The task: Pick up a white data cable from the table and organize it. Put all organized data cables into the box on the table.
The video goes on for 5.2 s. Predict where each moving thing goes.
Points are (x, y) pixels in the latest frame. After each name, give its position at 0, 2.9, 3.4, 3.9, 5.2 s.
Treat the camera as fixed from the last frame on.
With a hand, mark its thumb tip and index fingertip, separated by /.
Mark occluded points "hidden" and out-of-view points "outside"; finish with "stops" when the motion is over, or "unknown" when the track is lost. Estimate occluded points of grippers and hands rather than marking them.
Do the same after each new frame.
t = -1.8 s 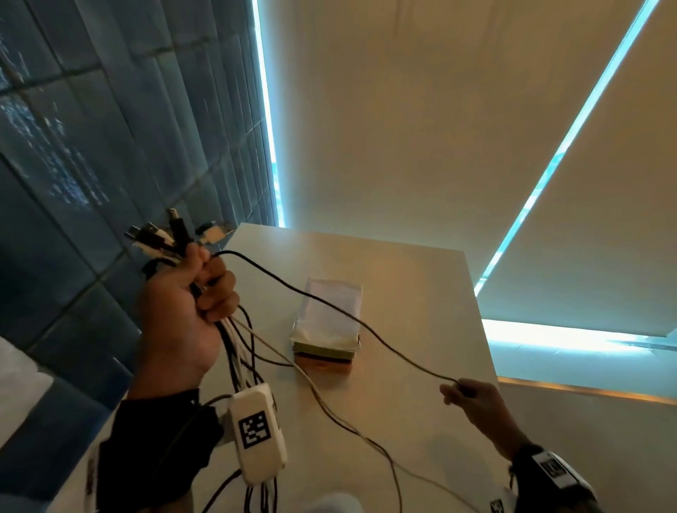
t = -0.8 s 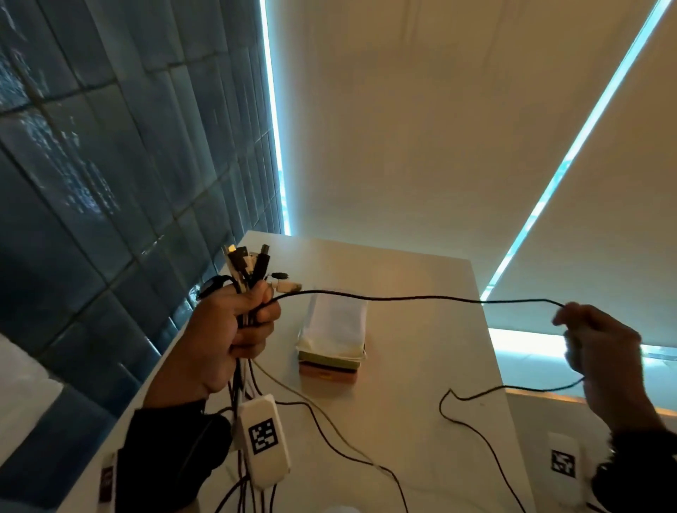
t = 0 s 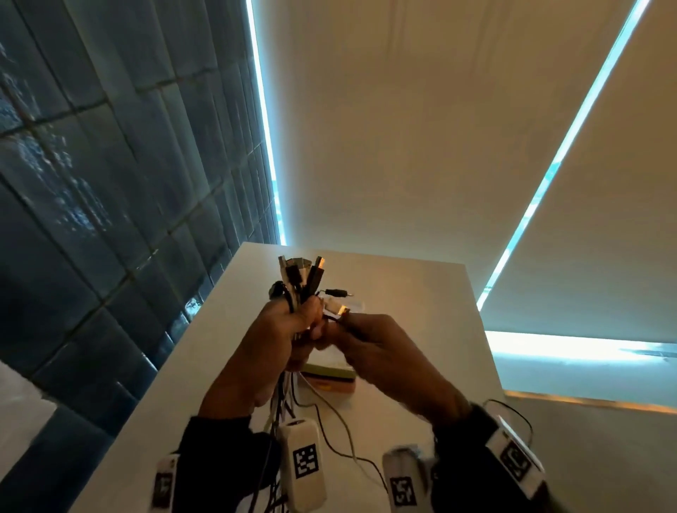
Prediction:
bundle of black and white cables: (301, 307) (388, 261) (298, 281) (362, 371) (332, 295)
left hand: (319, 298)/(322, 325) (394, 220)/(412, 247) (299, 238)/(304, 257) (369, 336)/(382, 368) (347, 268)/(333, 310)
right hand: (331, 323)/(321, 348) (516, 351)/(459, 308) (388, 394)/(401, 454) (458, 298)/(462, 320) (429, 289)/(409, 306)

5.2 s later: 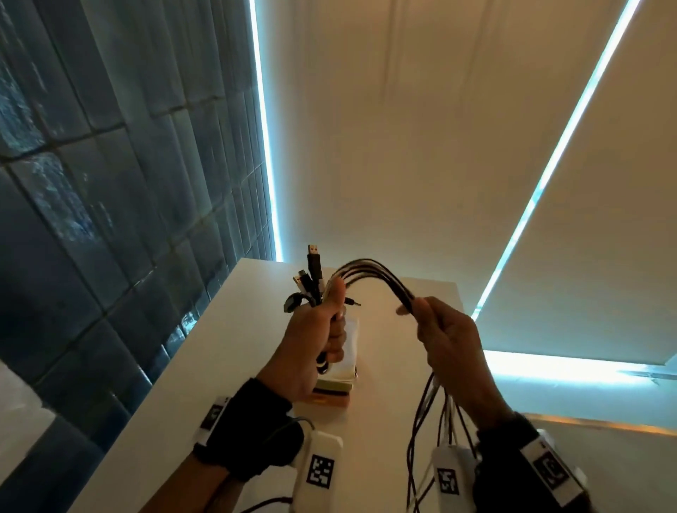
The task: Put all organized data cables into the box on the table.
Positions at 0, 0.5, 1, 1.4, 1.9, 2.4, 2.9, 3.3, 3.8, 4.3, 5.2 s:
bundle of black and white cables: (330, 305) (333, 291) (301, 287) (302, 279) (352, 348) (354, 354) (325, 337) (346, 334) (296, 296) (329, 303) (355, 362)
left hand: (345, 280)/(331, 318) (357, 272)/(359, 296) (312, 251)/(310, 291) (314, 242)/(320, 267) (384, 331)/(385, 345) (391, 359)/(407, 357) (360, 308)/(342, 339) (361, 297)/(391, 324) (310, 264)/(302, 289) (344, 264)/(346, 286) (379, 373)/(390, 348)
right hand: (419, 300)/(400, 316) (346, 333)/(351, 322) (375, 416)/(366, 382) (364, 384)/(378, 409) (391, 319)/(394, 325) (375, 319)/(378, 321) (413, 320)/(405, 338) (351, 332)/(347, 321) (374, 384)/(359, 399) (362, 362)/(361, 399) (390, 333)/(400, 334)

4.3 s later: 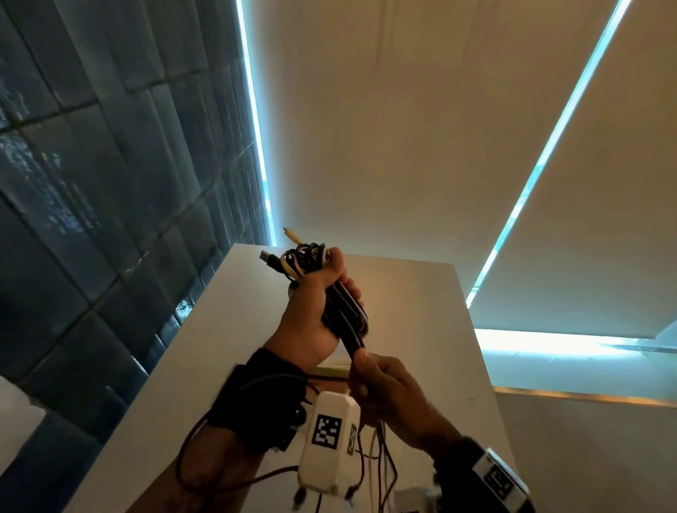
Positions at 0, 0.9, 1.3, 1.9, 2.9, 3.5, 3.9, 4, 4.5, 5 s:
bundle of black and white cables: (326, 292) (355, 353) (349, 350) (336, 332) (299, 313) (274, 312) (309, 338) (313, 338) (325, 361) (337, 370)
left hand: (341, 251)/(344, 274) (380, 364)/(391, 337) (380, 364)/(387, 350) (362, 309)/(364, 319) (318, 279)/(306, 299) (287, 275)/(292, 294) (335, 314)/(319, 328) (346, 317)/(335, 333) (363, 362)/(366, 352) (375, 362)/(368, 365)
right hand: (362, 354)/(362, 391) (391, 322)/(401, 323) (375, 316)/(391, 315) (432, 305)/(410, 315) (339, 400)/(323, 388) (346, 364)/(345, 408) (377, 330)/(386, 348) (369, 324)/(379, 341) (359, 335)/(374, 327) (381, 273)/(388, 295)

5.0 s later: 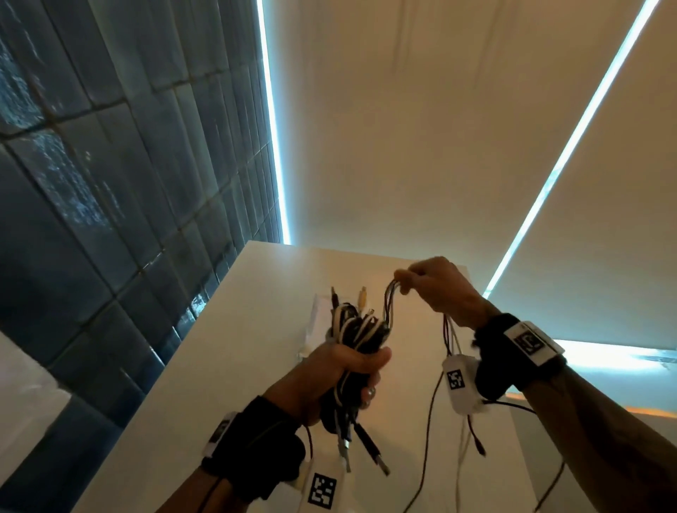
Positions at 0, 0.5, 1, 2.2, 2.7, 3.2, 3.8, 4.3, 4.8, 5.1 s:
bundle of black and white cables: (351, 365) (340, 344) (300, 311) (343, 359) (330, 350) (333, 343) (287, 309) (343, 343) (349, 358) (316, 339)
left hand: (389, 357)/(382, 361) (352, 293)/(374, 303) (320, 293)/(310, 299) (370, 367)/(376, 347) (362, 317)/(358, 338) (365, 314)/(377, 316) (304, 284)/(308, 287) (376, 344)/(383, 332) (385, 358)/(390, 346) (350, 340)/(350, 324)
right hand: (396, 271)/(402, 293) (348, 331)/(344, 328) (354, 348)/(358, 373) (382, 312)/(389, 315) (423, 312)/(410, 330) (347, 355)/(344, 340) (393, 375)/(381, 392) (393, 302)/(397, 322) (378, 311)/(388, 308) (414, 293)/(418, 321)

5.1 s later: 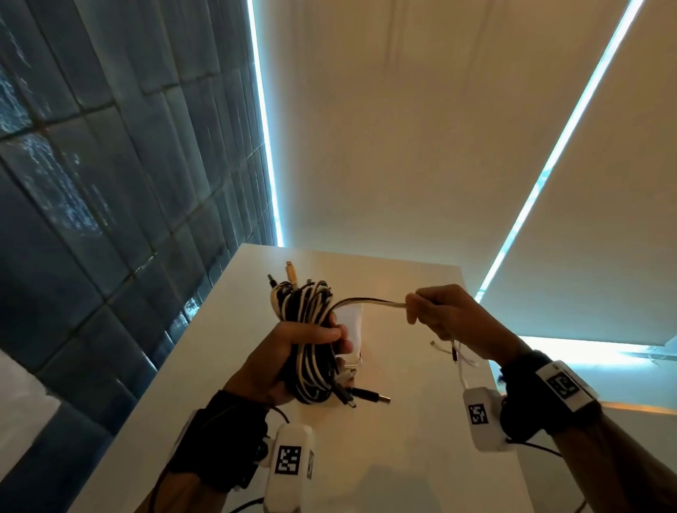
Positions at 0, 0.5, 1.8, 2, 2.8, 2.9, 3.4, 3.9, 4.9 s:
bundle of black and white cables: (309, 341) (334, 346) (298, 323) (318, 344) (326, 347) (328, 345) (346, 345) (347, 339) (264, 375)
left hand: (342, 341)/(342, 325) (357, 311)/(364, 323) (322, 311)/(317, 299) (342, 345)/(347, 328) (357, 352)/(354, 348) (356, 349)/(356, 345) (385, 352)/(377, 325) (375, 357)/(380, 334) (284, 413)/(277, 410)
right hand: (405, 294)/(410, 321) (366, 303)/(371, 319) (365, 368)/(361, 380) (372, 354)/(371, 361) (389, 342)/(379, 343) (393, 341)/(380, 339) (368, 319)/(368, 317) (349, 348)/(352, 289) (316, 391)/(319, 373)

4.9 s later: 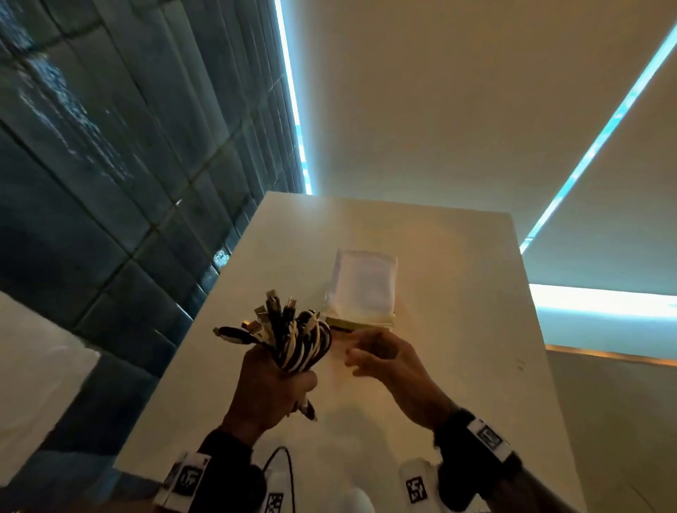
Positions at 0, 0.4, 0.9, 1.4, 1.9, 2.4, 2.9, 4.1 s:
bundle of black and white cables: (290, 341) (265, 327) (277, 322) (298, 312) (346, 403) (348, 398) (351, 363) (341, 354)
reddish box drawer: (351, 335) (353, 338) (352, 345) (348, 363) (344, 341) (344, 341) (347, 347) (343, 351)
left hand: (313, 380)/(306, 377) (277, 363)/(265, 363) (286, 355)/(277, 354) (301, 348)/(300, 343) (331, 388)/(338, 380) (336, 384)/(368, 335) (338, 381)/(328, 374) (327, 369)/(333, 369)
right hand: (347, 357)/(350, 337) (350, 350)/(347, 353) (350, 365)/(346, 367) (346, 400)/(343, 410) (324, 360)/(312, 375) (327, 391)/(322, 385) (348, 361)/(337, 366) (348, 358)/(363, 356)

